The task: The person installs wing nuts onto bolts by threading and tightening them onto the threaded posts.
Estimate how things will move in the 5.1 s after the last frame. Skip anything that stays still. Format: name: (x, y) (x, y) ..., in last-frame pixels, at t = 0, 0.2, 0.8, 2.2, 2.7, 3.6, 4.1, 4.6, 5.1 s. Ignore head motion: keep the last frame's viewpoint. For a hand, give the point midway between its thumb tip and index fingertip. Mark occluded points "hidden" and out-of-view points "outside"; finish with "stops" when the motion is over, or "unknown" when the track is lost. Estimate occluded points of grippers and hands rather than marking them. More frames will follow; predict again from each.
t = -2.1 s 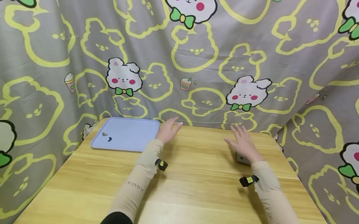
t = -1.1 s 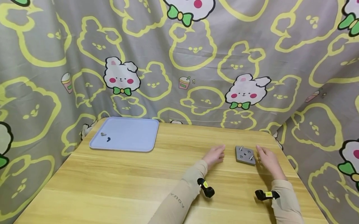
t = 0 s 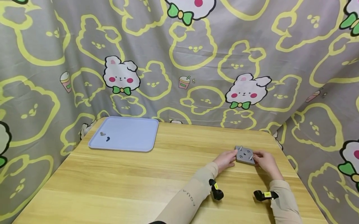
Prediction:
gray square plate with threaded posts: (245, 156) (245, 156) (237, 156) (203, 158) (192, 158) stops
left hand: (239, 152) (239, 153) (229, 152) (193, 154) (181, 154) (169, 147) (151, 138) (132, 131) (108, 127)
right hand: (256, 156) (256, 156) (247, 156) (212, 159) (200, 158) (200, 157) (198, 160) stops

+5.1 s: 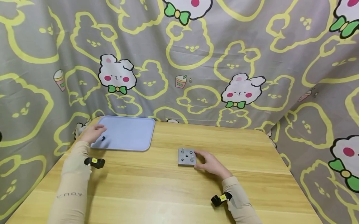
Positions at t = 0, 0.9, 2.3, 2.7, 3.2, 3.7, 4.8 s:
brass wing nut: hidden hidden hidden (102, 133) (112, 122) (131, 119) (173, 130)
left hand: (104, 126) (94, 134) (94, 139) (98, 133) (110, 119) (129, 115) (173, 127)
right hand: (195, 159) (194, 159) (195, 159) (195, 159) (195, 160) (195, 159) (197, 149)

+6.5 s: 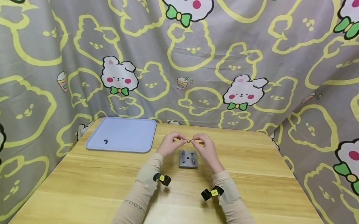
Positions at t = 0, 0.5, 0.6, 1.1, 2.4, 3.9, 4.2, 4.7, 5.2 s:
brass wing nut: (189, 141) (188, 140) (189, 140) (190, 139) (193, 145) (194, 158) stops
left hand: (187, 141) (186, 141) (185, 139) (180, 140) (181, 158) stops
right hand: (192, 141) (192, 142) (192, 141) (194, 141) (197, 146) (198, 159) stops

